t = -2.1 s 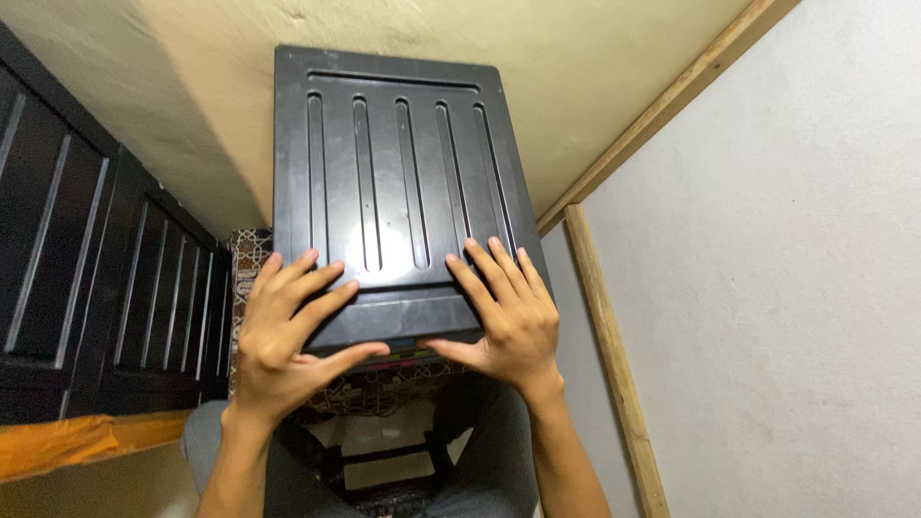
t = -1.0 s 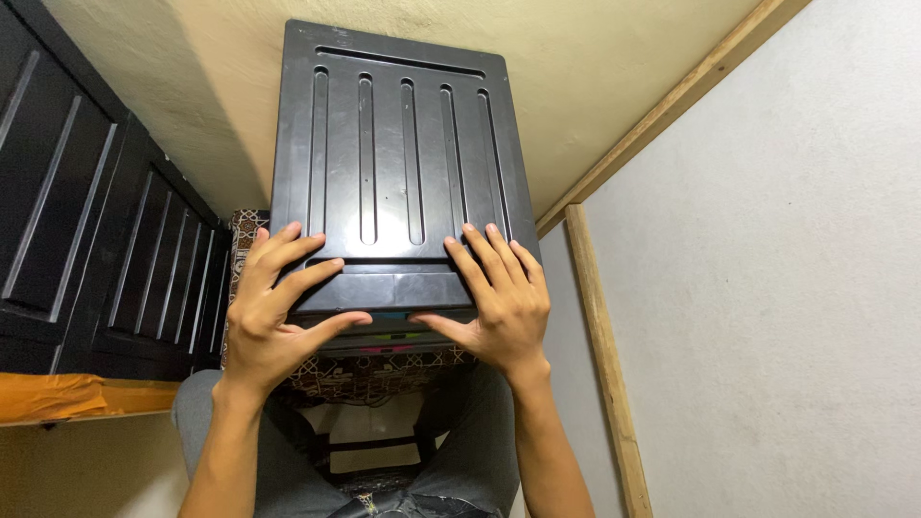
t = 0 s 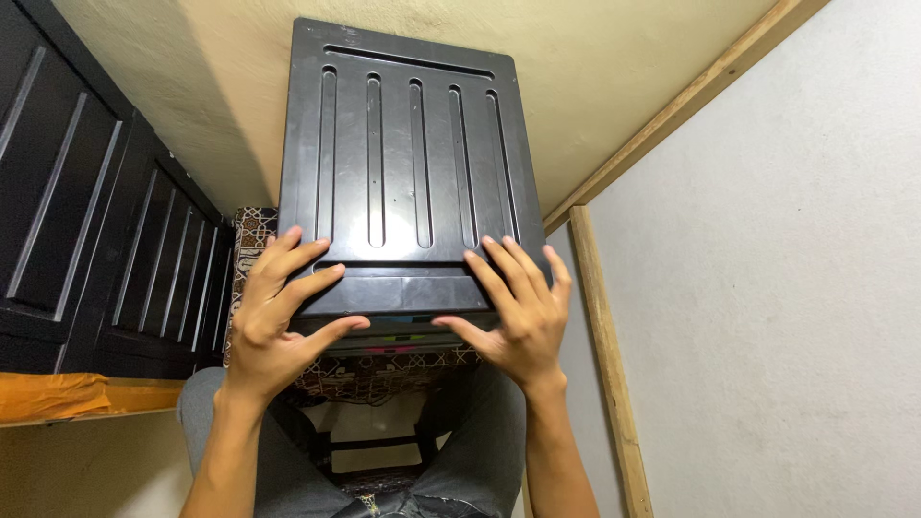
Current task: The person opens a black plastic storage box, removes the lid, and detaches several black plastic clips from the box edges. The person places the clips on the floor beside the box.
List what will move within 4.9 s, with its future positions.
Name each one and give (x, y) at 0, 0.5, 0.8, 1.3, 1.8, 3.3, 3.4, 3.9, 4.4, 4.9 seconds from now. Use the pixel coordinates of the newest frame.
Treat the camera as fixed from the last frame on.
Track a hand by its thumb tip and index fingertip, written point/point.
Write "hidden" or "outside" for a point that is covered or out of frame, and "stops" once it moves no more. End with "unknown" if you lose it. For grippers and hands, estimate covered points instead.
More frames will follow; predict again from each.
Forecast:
black plastic storage box with drawers: (409, 180) (409, 179) (410, 179) (420, 181) (422, 190) (424, 211) (423, 211) (423, 212) (417, 215) (426, 219)
left hand: (361, 322)/(342, 275) (291, 329)/(280, 273) (285, 327)/(279, 275) (273, 314)/(275, 264) (257, 301)/(274, 258) (316, 332)/(312, 306) (323, 337)/(317, 323) (316, 331)/(311, 318) (312, 325)/(310, 310) (313, 310)/(313, 293)
right hand: (436, 319)/(472, 255) (535, 305)/(523, 276) (536, 313)/(528, 276) (532, 324)/(532, 276) (518, 340)/(526, 294) (440, 365)/(451, 349) (436, 360)/(446, 350) (434, 362)/(440, 354) (433, 371)/(443, 357) (426, 377)/(434, 366)

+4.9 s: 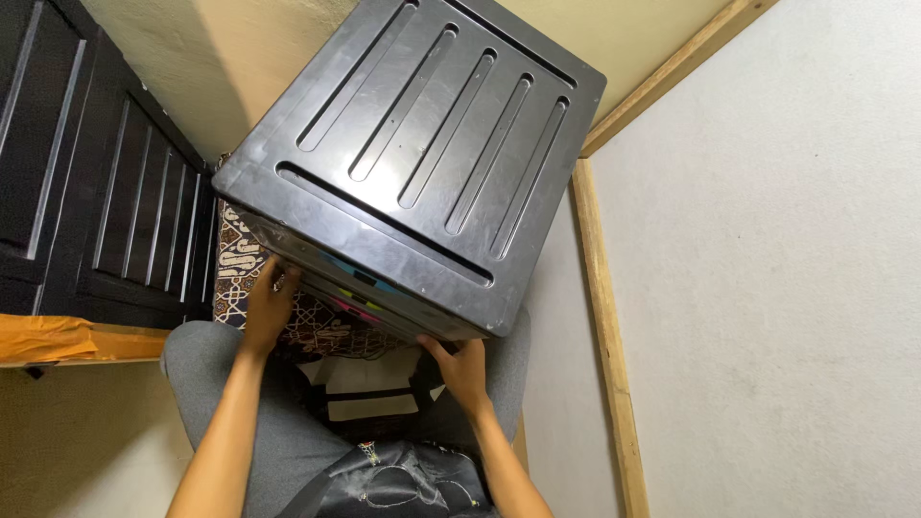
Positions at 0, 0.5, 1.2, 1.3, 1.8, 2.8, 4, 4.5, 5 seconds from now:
black plastic storage box with drawers: (420, 165) (417, 162) (411, 158) (411, 157) (409, 155) (388, 154) (412, 136) (408, 134) (399, 137)
left hand: (297, 266)/(297, 248) (347, 297)/(283, 249) (373, 341)/(303, 266) (415, 374)/(321, 288) (432, 364)/(323, 292) (388, 357)/(296, 290) (299, 290)/(278, 220) (302, 285)/(277, 260) (299, 283)/(271, 260)
right hand: (422, 337)/(430, 326) (436, 339)/(445, 330) (445, 341)/(467, 307) (476, 317)/(502, 282) (524, 238)/(530, 201) (573, 205)/(590, 179) (536, 252)/(567, 228) (527, 260)/(540, 236) (510, 271)/(534, 241)

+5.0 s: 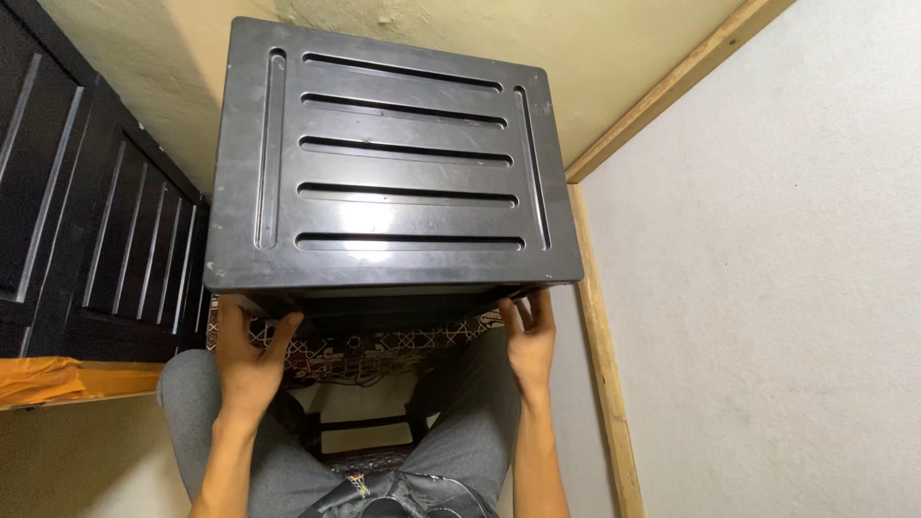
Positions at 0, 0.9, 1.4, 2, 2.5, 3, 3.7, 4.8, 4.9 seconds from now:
black plastic storage box with drawers: (396, 173) (397, 171) (400, 170) (402, 185) (391, 186) (392, 185) (390, 187) (368, 196) (368, 196)
left hand: (298, 314)/(271, 292) (305, 318)/(261, 298) (292, 300)/(253, 271) (329, 313)/(309, 284) (301, 287)/(280, 252) (376, 332)/(370, 296) (356, 319)/(350, 289) (419, 431)/(331, 329) (417, 432)/(329, 328)
right hand: (505, 299)/(529, 270) (488, 300)/(515, 270) (482, 314)/(502, 292) (489, 329)/(511, 306) (461, 355)/(482, 334) (532, 321)/(562, 280) (522, 324)/(508, 303) (585, 271)/(560, 229) (581, 266)/(548, 229)

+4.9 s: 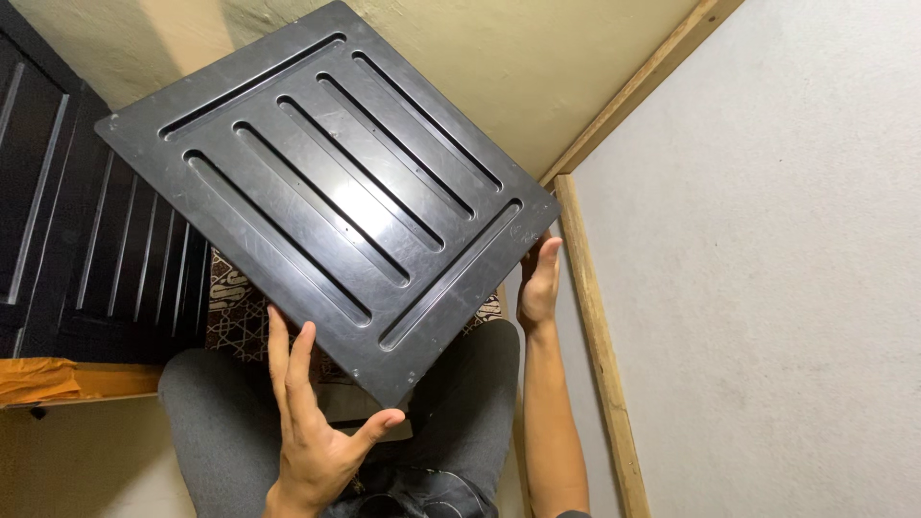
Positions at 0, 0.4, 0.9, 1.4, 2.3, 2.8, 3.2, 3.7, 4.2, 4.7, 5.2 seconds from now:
black plastic storage box with drawers: (335, 191) (337, 196) (351, 199) (362, 203) (378, 202) (377, 205) (368, 198) (361, 197) (355, 193) (357, 192) (348, 198)
left hand: (401, 417)/(304, 324) (382, 415)/(290, 322) (340, 407)/(269, 302) (300, 389)/(250, 281) (262, 370)/(235, 270) (242, 389)/(259, 310) (206, 360)/(247, 299) (199, 368)/(230, 301) (208, 344)/(231, 291) (279, 324)/(236, 307) (251, 302)/(214, 276)
right hand: (559, 242)/(526, 209) (549, 258)/(522, 235) (542, 283)/(529, 255) (535, 309)/(526, 279) (529, 328)/(526, 301) (519, 334)/(510, 308) (491, 346)/(486, 338) (489, 343)/(488, 336) (475, 327)/(480, 316) (442, 337)/(443, 325) (418, 359)/(420, 344)

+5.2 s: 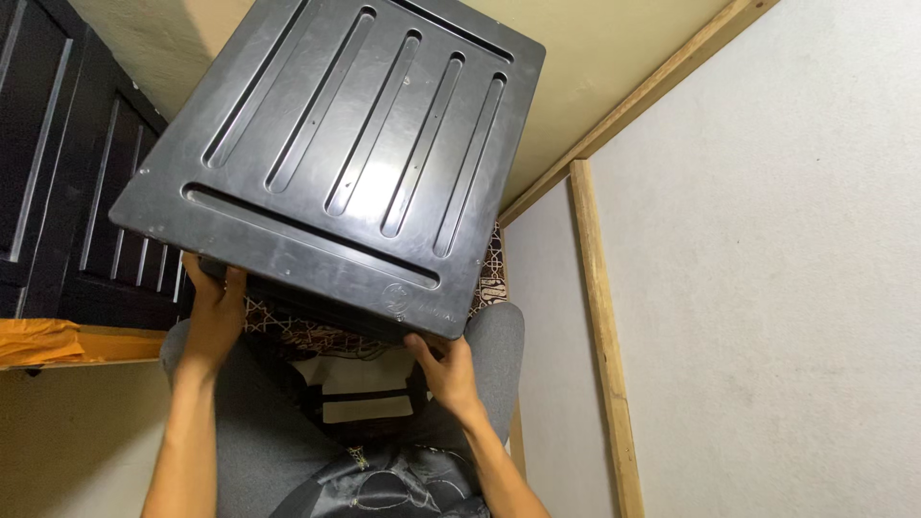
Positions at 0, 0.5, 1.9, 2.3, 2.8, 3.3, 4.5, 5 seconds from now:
black plastic storage box with drawers: (353, 158) (352, 159) (328, 165) (321, 169) (357, 160) (381, 140) (380, 152) (391, 159)
left hand: (237, 261)/(199, 229) (342, 314)/(266, 283) (373, 364)/(294, 313) (353, 369)/(307, 329) (328, 359)/(290, 306) (291, 318)/(273, 278) (259, 276)/(241, 235) (353, 313)/(311, 273)
right hand: (411, 340)/(416, 324) (459, 287)/(447, 276) (512, 186)/(506, 167) (508, 195)/(508, 180) (527, 228)/(530, 211) (508, 259)/(526, 238) (480, 325)/(495, 300) (492, 324)/(501, 303)

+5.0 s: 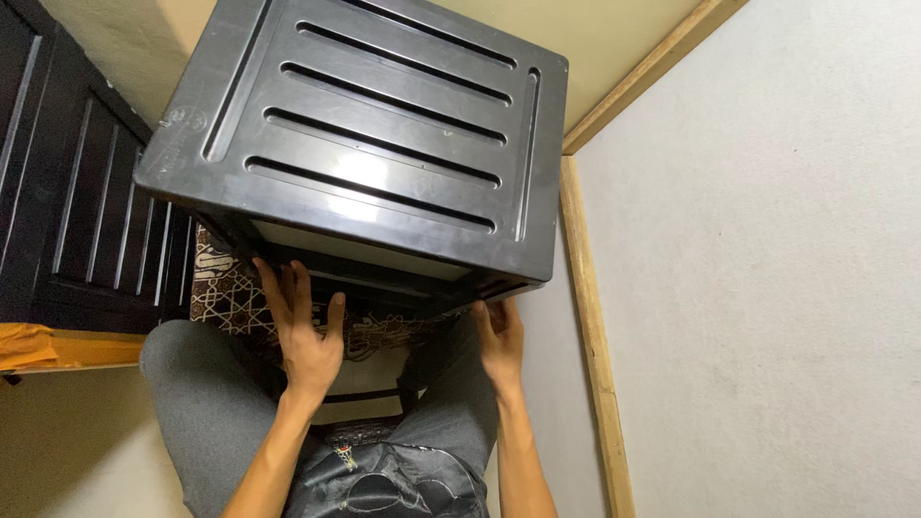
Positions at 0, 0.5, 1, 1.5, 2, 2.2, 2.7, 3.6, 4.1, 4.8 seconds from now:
black plastic storage box with drawers: (374, 144) (360, 143) (338, 140) (338, 147) (344, 155) (354, 154) (387, 143) (389, 126) (371, 113) (354, 108)
left hand: (341, 295)/(299, 256) (299, 269)/(264, 230) (452, 347)/(376, 283) (432, 353)/(380, 305) (407, 379)/(307, 298) (389, 371)/(279, 282) (328, 334)/(267, 243) (323, 293)/(253, 201) (268, 301)/(255, 222) (274, 298)/(260, 226)
right hand: (477, 304)/(485, 284) (441, 339)/(444, 334) (541, 202)/(533, 180) (533, 189)/(524, 170) (524, 235)/(524, 215) (519, 259)/(520, 239) (510, 298)/(512, 278) (481, 286)/(498, 260) (444, 290)/(511, 257) (288, 296)/(301, 227)

